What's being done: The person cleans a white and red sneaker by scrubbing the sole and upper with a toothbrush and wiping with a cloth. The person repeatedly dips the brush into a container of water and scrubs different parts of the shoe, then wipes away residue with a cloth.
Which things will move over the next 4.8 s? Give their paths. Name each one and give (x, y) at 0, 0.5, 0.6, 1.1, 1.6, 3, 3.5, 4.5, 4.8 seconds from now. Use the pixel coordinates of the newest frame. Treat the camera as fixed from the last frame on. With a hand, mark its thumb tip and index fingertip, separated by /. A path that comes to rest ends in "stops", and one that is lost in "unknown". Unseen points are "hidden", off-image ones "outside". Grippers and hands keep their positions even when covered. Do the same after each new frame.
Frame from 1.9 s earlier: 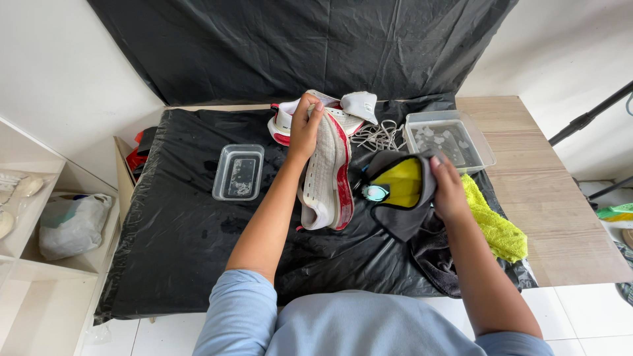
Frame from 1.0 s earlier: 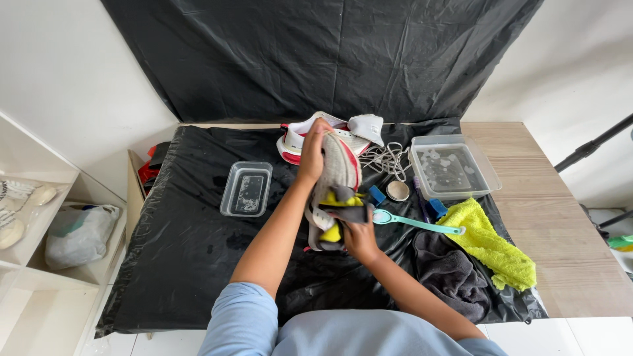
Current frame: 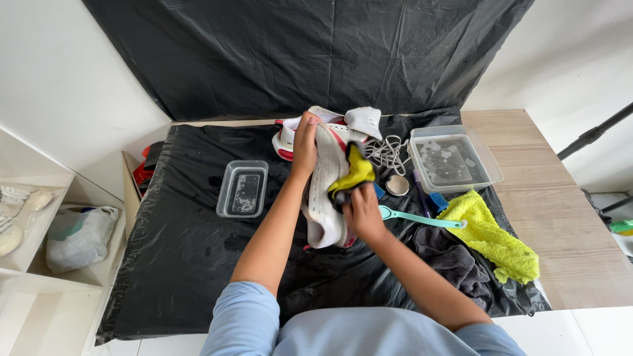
white and red sneaker: (327, 183) (333, 188) (335, 188) (329, 188) (344, 189) (334, 194) (334, 192) (340, 198) (343, 198)
grey and yellow cloth: (353, 178) (362, 223) (358, 230) (350, 198) (359, 254) (378, 272) stops
teal long-handled brush: (420, 220) (420, 220) (420, 220) (420, 220) (420, 220) (420, 220) (420, 220) (455, 179) (461, 184)
left hand: (312, 118)/(322, 127) (318, 122)/(328, 131) (320, 121)/(330, 130) (321, 123)/(329, 131) (344, 123)/(352, 132) (323, 128)/(333, 135) (319, 127)/(329, 138) (339, 125)/(346, 134) (335, 127)/(343, 136)
right hand: (345, 203)/(348, 199) (361, 261)/(361, 259) (359, 268)/(359, 260) (337, 202)/(342, 191) (343, 272)/(352, 262) (395, 231)/(400, 224) (411, 226)/(414, 219) (453, 185)/(445, 180) (454, 191)/(448, 180)

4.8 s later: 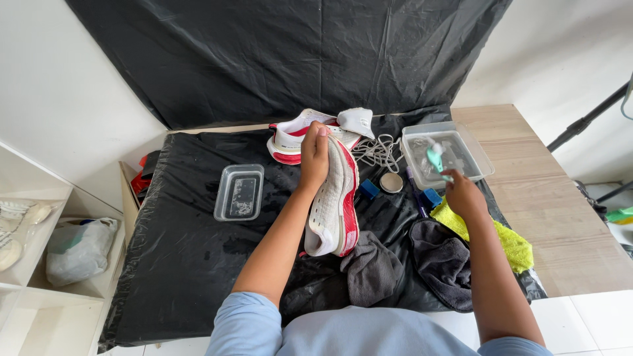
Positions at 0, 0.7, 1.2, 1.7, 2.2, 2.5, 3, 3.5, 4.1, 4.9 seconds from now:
white and red sneaker: (334, 198) (334, 200) (335, 199) (331, 201) (331, 199) (330, 201) (338, 205) (339, 204) (344, 205) (355, 208)
teal long-handled brush: (450, 180) (445, 182) (453, 183) (452, 183) (450, 184) (449, 188) (398, 174) (392, 173) (406, 179) (428, 175)
left hand: (323, 128)/(332, 137) (323, 132)/(329, 141) (328, 133)/(333, 141) (317, 134)/(325, 141) (316, 133)/(324, 140) (315, 133)/(325, 140) (322, 141)/(336, 148) (321, 141)/(332, 151) (329, 141)/(343, 148) (345, 144)/(363, 156)
right hand: (445, 188)/(439, 178) (444, 192)/(438, 182) (449, 192)/(444, 179) (450, 193)/(446, 179) (447, 194)/(444, 180) (444, 192)/(442, 181) (395, 176)/(380, 161) (382, 174)/(369, 160) (399, 181)/(381, 164) (417, 178)/(397, 164)

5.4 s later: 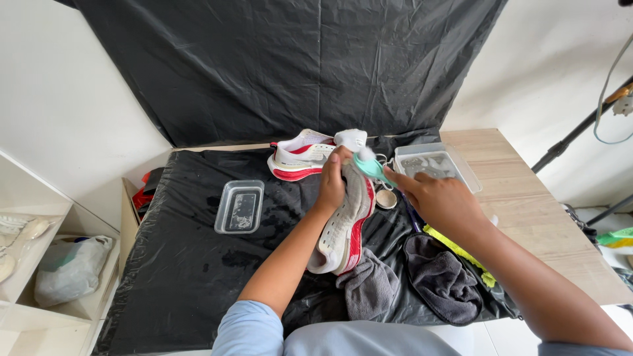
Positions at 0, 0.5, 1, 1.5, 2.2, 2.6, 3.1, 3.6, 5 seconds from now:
white and red sneaker: (346, 218) (334, 213) (329, 210) (324, 209) (327, 212) (326, 201) (323, 202) (324, 204) (319, 202)
teal long-handled brush: (417, 192) (401, 203) (386, 218) (380, 221) (399, 221) (407, 215) (386, 217) (394, 167) (375, 210)
left hand: (335, 159)/(354, 167) (314, 153)/(331, 160) (301, 149)/(318, 157) (295, 149)/(312, 157) (307, 150)/(316, 161) (316, 138)/(323, 149) (307, 141)/(316, 149) (314, 141)/(323, 150) (301, 138)/(310, 147)
right hand: (406, 194)/(391, 181) (391, 206)/(376, 189) (374, 222)/(360, 208) (374, 225)/(355, 214) (388, 227)/(376, 217) (390, 221)/(391, 220) (379, 218)/(357, 208) (357, 188)/(369, 181) (345, 239)/(359, 228)

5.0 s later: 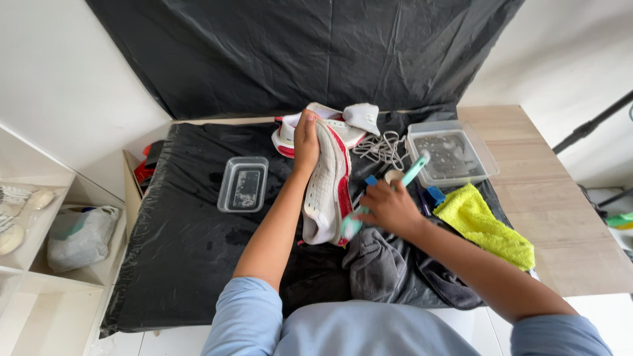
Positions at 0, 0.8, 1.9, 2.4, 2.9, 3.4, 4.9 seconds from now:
teal long-handled brush: (387, 194) (389, 181) (406, 169) (400, 167) (402, 166) (401, 156) (419, 224)
left hand: (310, 114)/(320, 124) (322, 114)/(332, 123) (317, 115)/(326, 124) (315, 116)/(326, 125) (316, 122)/(326, 131) (325, 124)/(335, 134) (307, 128)/(316, 137)
right hand: (353, 222)/(369, 212) (351, 211)/(367, 199) (365, 178)/(383, 174) (357, 180)/(376, 176) (369, 170)/(381, 171) (372, 154)/(382, 160) (379, 245)/(388, 226)

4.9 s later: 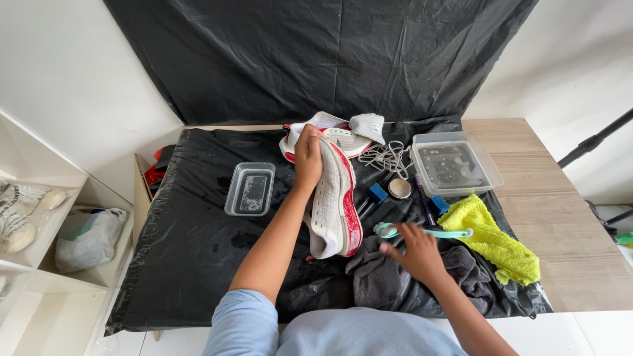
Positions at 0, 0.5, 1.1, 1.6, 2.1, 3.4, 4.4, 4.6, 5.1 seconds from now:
white and red sneaker: (333, 198) (346, 207) (333, 210) (332, 187) (336, 180) (330, 183) (315, 166) (325, 166) (385, 190)
grey and yellow cloth: (378, 272) (399, 237) (345, 180) (352, 214) (361, 190) (354, 199) (361, 271) stops
left hand: (314, 135)/(323, 145) (320, 145)/(325, 155) (334, 137)/(345, 147) (314, 131)/(327, 141) (329, 129)/(341, 139) (318, 127)/(330, 137) (237, 111)/(258, 114) (236, 123)/(260, 123) (316, 193)/(319, 198)
right hand: (382, 252)/(391, 234) (398, 218)/(396, 202) (347, 173)/(336, 156) (354, 235)/(349, 222) (354, 207)/(354, 193) (340, 217)/(339, 197) (378, 253)/(380, 251) (393, 213)/(394, 197) (399, 182)/(414, 129)

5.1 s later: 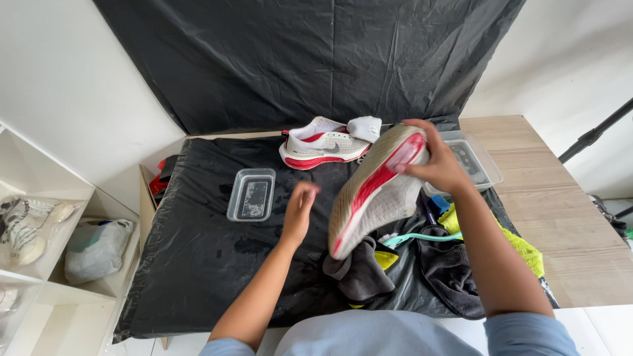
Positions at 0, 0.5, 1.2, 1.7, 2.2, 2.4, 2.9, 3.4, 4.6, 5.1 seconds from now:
white and red sneaker: (381, 188) (361, 209) (352, 198) (354, 192) (350, 194) (349, 193) (352, 195) (353, 195) (351, 193) (349, 192)
teal long-handled brush: (425, 237) (425, 237) (434, 211) (468, 187) (464, 181) (463, 188) (466, 196) (466, 192) (468, 182) (467, 173)
left hand: (314, 194)/(317, 198) (358, 164)/(363, 143) (341, 158)/(350, 143) (348, 163)/(357, 145) (330, 163)/(352, 148) (322, 158)/(350, 146) (329, 157)/(353, 146) (333, 158)/(354, 147) (331, 152)/(353, 143) (329, 150)/(351, 140)
right hand: (394, 179)/(407, 126) (417, 170)/(417, 145) (420, 220)/(421, 213) (442, 189)/(445, 176) (448, 173)/(449, 170) (449, 184)/(452, 179) (451, 189)/(453, 189) (452, 185)/(453, 180) (450, 171)/(455, 175) (452, 161)/(455, 157)

